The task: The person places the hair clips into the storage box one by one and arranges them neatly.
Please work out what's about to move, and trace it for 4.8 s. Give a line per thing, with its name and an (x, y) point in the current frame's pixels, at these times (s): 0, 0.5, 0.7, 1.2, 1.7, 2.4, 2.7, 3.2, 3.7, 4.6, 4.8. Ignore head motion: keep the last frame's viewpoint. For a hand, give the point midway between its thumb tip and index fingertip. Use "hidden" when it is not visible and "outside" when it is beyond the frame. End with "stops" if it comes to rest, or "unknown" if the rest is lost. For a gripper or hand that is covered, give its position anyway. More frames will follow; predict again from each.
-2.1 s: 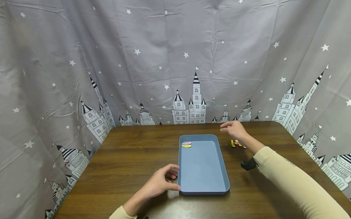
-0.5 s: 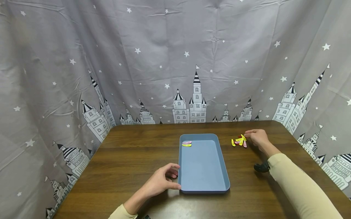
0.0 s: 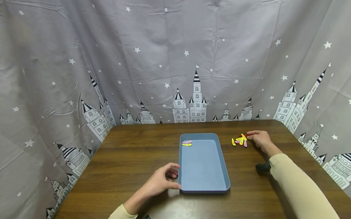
right hand: (240, 135) (240, 136) (239, 136) (239, 136) (240, 136) (243, 137) (245, 138) (249, 137) (250, 137) (242, 133) (241, 133)

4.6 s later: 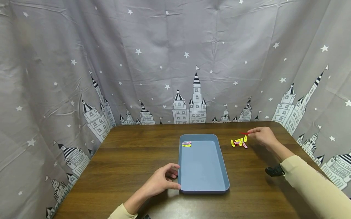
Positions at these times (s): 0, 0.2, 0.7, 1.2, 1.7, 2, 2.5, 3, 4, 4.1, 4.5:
red hair clip: (245, 133) (243, 133) (237, 132) (233, 131) (226, 131) (223, 130) (215, 130) (207, 132) (197, 136) (195, 138) (192, 140)
right hand: (241, 134) (240, 134) (234, 133) (229, 131) (223, 131) (219, 131) (212, 130) (203, 132) (192, 137) (192, 138) (188, 141)

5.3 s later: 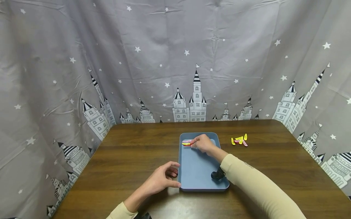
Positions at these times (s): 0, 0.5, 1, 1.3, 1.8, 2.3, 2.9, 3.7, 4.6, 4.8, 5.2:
right hand: (184, 145) (184, 146) (184, 146) (184, 147) (184, 147) (184, 147) (184, 147) (188, 144) (200, 135) (204, 134) (212, 132)

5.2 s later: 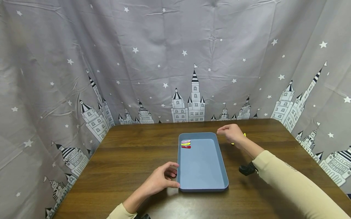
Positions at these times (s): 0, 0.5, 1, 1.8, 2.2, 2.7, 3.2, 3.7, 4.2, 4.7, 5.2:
right hand: (210, 132) (220, 130) (228, 130) (237, 133) (238, 136) stops

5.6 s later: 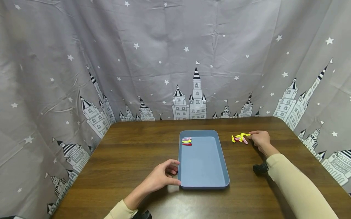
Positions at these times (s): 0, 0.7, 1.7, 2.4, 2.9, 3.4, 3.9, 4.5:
yellow hair clip: (246, 134) (246, 135) (246, 133) (242, 131) (238, 130) (232, 130) (228, 130) (221, 130)
right hand: (241, 135) (241, 136) (242, 134) (238, 132) (233, 131) (228, 130) (224, 131) (218, 131)

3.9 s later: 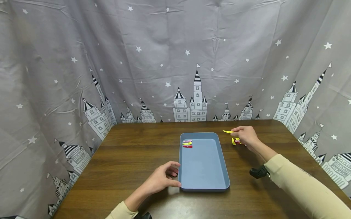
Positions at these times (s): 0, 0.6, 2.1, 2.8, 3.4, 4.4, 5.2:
yellow hair clip: (228, 132) (222, 132) (200, 138) (193, 144) (191, 148) (189, 151) (189, 151)
right hand: (224, 133) (218, 133) (197, 138) (190, 143) (186, 148) (185, 151) (186, 152)

